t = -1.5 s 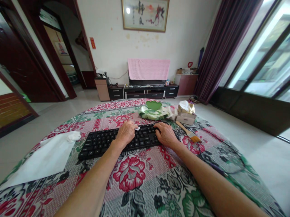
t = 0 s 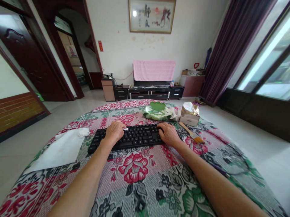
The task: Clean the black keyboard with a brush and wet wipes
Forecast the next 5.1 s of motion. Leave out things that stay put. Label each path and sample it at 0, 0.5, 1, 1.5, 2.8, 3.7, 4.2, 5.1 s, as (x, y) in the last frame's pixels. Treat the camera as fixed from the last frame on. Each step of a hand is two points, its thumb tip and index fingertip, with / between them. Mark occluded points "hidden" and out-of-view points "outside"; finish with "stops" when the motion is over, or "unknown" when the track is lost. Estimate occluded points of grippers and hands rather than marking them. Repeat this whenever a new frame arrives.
white wet wipe: (125, 128) (124, 130) (133, 127) (131, 128) (122, 128) (122, 127) (123, 129) (119, 130)
left hand: (121, 128)/(126, 129) (120, 129)/(126, 130) (130, 127)/(133, 128) (127, 127)/(132, 128) (118, 127)/(123, 128) (117, 128)/(123, 128) (119, 129)/(124, 130) (116, 129)/(118, 132)
right hand: (160, 130)/(157, 127) (146, 127)/(144, 125) (146, 128)/(144, 127) (147, 129)/(144, 127) (152, 128)/(148, 127) stops

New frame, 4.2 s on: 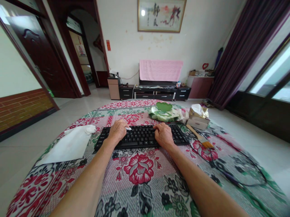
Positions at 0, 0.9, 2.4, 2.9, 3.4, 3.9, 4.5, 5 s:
white wet wipe: (128, 128) (125, 129) (124, 127) (128, 128) (126, 127) (133, 124) (133, 130) (132, 127)
left hand: (124, 128)/(129, 129) (122, 128)/(124, 131) (120, 127)/(124, 126) (124, 127)/(129, 127) (121, 125)/(127, 123) (133, 126)/(131, 126) (132, 127)/(132, 125) (127, 120)/(126, 118)
right hand: (157, 129)/(154, 128) (157, 130)/(154, 129) (157, 130)/(153, 129) (157, 130)/(153, 129) (157, 129)/(153, 128) (135, 125)/(135, 122) (140, 127)/(136, 122) (141, 126)/(137, 125)

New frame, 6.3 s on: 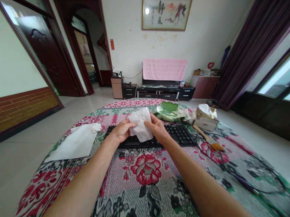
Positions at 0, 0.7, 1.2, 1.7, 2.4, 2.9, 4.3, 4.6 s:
white wet wipe: (141, 124) (141, 125) (145, 127) (141, 123) (155, 122) (158, 126) (138, 132) (147, 131)
left hand: (139, 125)/(139, 120) (136, 123)/(138, 118) (141, 125)/(142, 119) (138, 122)/(138, 123) (126, 126)/(126, 130) (127, 129)/(127, 132) stops
right hand: (145, 123)/(142, 117) (148, 116)/(146, 118) (147, 123)/(146, 120) (144, 120)/(139, 120) (157, 122)/(157, 124) (160, 124)/(161, 129) (142, 132)/(139, 133) (151, 132)/(148, 134)

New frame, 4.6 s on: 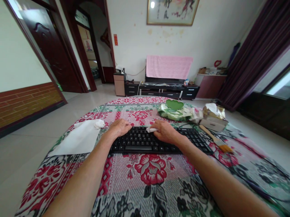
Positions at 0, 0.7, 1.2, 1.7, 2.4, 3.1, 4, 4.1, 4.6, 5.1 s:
white wet wipe: (151, 130) (155, 128) (152, 130) (159, 128) (154, 129) (160, 128) (160, 126) (160, 127) (160, 129) (160, 130)
left hand: (130, 127)/(130, 131) (128, 125)/(129, 130) (122, 127)/(131, 127) (122, 127)/(130, 127) (122, 127)/(129, 127) (140, 130)/(140, 128) (159, 148)/(158, 143) (159, 148)/(159, 144) (158, 149)/(159, 147) (157, 148)/(156, 149)
right hand: (155, 131)/(152, 132) (157, 130)/(154, 131) (155, 131)/(152, 133) (161, 129)/(160, 132) (159, 130)/(154, 131) (164, 129)/(162, 132) (165, 127)/(161, 129) (164, 128)/(159, 129) (162, 129)/(159, 130) (163, 130)/(159, 132)

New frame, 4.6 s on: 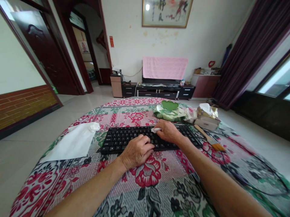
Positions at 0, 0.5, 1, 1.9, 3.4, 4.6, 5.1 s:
white wet wipe: (155, 130) (155, 131) (152, 132) (159, 130) (167, 129) (164, 127) (171, 128)
left hand: (153, 150)/(154, 149) (152, 150)/(151, 151) (148, 148)/(146, 150) (148, 147)/(149, 146) stops
right hand: (157, 130)/(154, 132) (158, 131)/(154, 133) (155, 132)/(151, 133) (164, 132)/(158, 133) (169, 130)/(165, 131) (170, 128)/(163, 127) (176, 128)/(168, 128)

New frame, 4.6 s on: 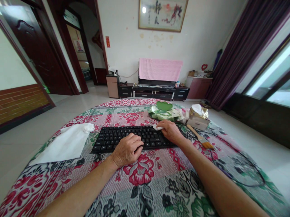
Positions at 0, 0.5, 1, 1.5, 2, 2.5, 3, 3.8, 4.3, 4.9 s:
white wet wipe: (158, 127) (164, 128) (169, 127) (175, 125) (177, 123) (175, 124) (178, 127) (175, 129) (169, 130) (165, 134)
right hand: (164, 128)/(157, 127) (170, 128)/(162, 128) (173, 126)/(168, 126) (179, 125)/(173, 124) (182, 125)/(176, 122) (181, 126)/(175, 124) (185, 130)/(178, 127) (182, 130)/(175, 129) (175, 132)/(169, 131) (170, 134)/(165, 134)

